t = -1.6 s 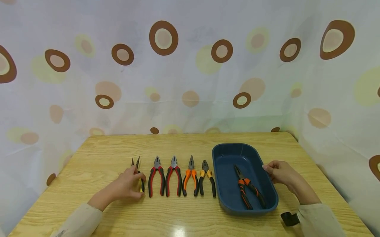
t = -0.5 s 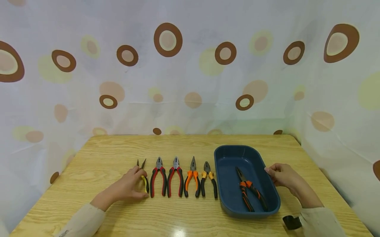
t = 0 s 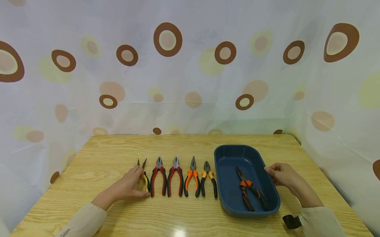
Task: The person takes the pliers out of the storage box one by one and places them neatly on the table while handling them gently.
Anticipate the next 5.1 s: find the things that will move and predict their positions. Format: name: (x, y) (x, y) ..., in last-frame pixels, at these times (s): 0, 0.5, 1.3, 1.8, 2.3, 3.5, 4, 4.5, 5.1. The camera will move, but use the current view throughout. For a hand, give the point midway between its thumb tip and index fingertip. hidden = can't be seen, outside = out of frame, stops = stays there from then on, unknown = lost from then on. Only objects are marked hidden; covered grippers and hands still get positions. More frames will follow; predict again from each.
left hand: (152, 184) (151, 184) (177, 168) (219, 173) (248, 186) (271, 198) (272, 195) (268, 192) (257, 195)

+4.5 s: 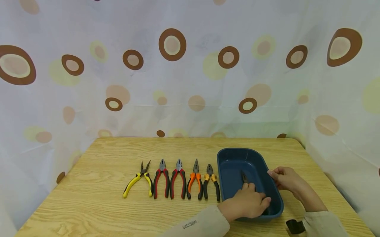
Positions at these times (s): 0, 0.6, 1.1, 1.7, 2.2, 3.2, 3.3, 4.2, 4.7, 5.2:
black and orange striped long-nose pliers: (246, 183) (249, 184) (250, 190) (250, 189) (250, 183) (229, 168) (225, 165) (172, 153) (151, 156) (137, 158)
left hand: (271, 196) (260, 199) (254, 198) (256, 200) (254, 193) (231, 174) (226, 171) (178, 161) (159, 163) (144, 164)

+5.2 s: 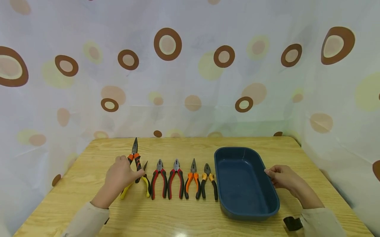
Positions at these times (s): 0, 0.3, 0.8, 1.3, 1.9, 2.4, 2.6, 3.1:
black and orange striped long-nose pliers: (134, 159) (126, 162) (118, 166) (118, 170) (117, 174) stops
left hand: (141, 164) (134, 167) (127, 172) (126, 176) (126, 182) stops

